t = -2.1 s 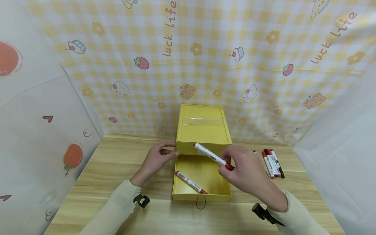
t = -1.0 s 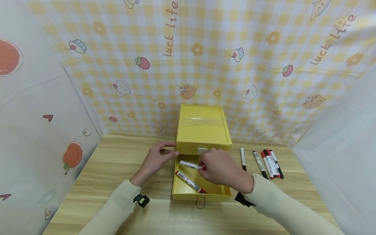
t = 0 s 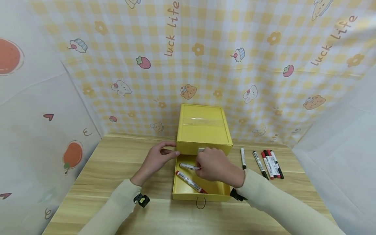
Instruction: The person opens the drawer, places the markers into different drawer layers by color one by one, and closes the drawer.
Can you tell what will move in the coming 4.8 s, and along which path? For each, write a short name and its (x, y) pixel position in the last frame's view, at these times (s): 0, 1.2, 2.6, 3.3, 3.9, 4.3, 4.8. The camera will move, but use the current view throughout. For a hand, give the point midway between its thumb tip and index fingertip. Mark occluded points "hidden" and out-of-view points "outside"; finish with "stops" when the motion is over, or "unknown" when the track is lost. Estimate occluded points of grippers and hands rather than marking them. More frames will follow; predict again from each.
red-capped white marker: (193, 168) (191, 172) (193, 178) stops
right hand: (200, 172) (196, 175) (199, 177) (222, 162) (248, 156) (260, 154) (273, 163)

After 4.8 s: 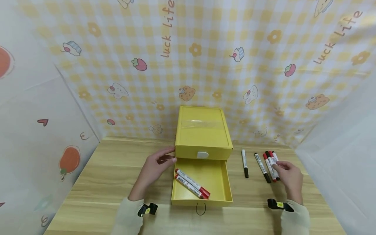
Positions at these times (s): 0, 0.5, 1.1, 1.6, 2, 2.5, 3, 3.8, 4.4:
slim red-capped white marker: (270, 168) (270, 168) (265, 166) (265, 166) (268, 162) (264, 154) (258, 151) (247, 158) (218, 169)
right hand: (275, 165) (273, 170) (269, 174) (269, 175) (272, 170) (269, 164) (265, 161) (254, 167) (225, 175)

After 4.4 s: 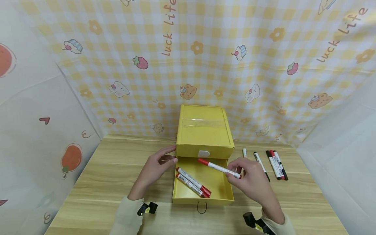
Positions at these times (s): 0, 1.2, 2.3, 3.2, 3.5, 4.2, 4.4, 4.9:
slim red-capped white marker: (219, 168) (207, 172) (199, 180) stops
right hand: (226, 174) (216, 178) (237, 165) (277, 160) (284, 166) (283, 173) (282, 173) (279, 173)

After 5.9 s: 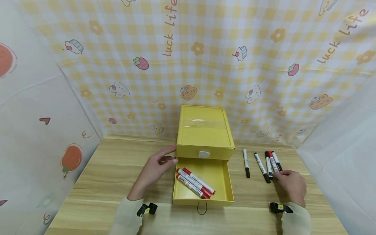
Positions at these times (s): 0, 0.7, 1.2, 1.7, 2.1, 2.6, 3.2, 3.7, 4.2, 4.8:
red-capped white marker: (274, 164) (276, 162) (273, 154) (268, 150) (266, 148) (265, 148) (261, 152) (254, 156) (240, 160) (222, 166)
right hand: (276, 175) (281, 171) (280, 165) (277, 161) (276, 160) (277, 160) (274, 163) (269, 169) (254, 172) (236, 175)

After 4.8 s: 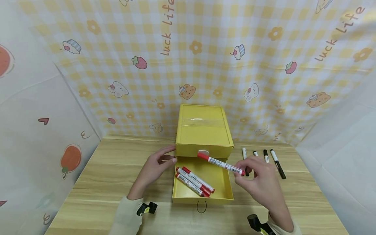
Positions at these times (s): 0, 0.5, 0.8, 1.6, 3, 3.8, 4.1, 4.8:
red-capped white marker: (221, 164) (215, 165) (213, 166) (209, 170) (209, 171) (207, 172) stops
right hand: (235, 174) (228, 174) (225, 174) (221, 176) (219, 176) (217, 179) stops

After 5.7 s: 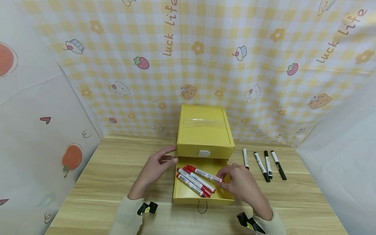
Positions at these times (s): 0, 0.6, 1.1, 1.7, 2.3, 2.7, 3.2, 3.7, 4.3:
yellow lower drawer: (204, 183) (204, 183) (204, 183) (204, 183) (204, 183) (203, 183) (203, 180) (203, 175) (203, 173)
right hand: (216, 183) (216, 183) (217, 183) (217, 182) (213, 201) (213, 202) (212, 196) (212, 187) (213, 181)

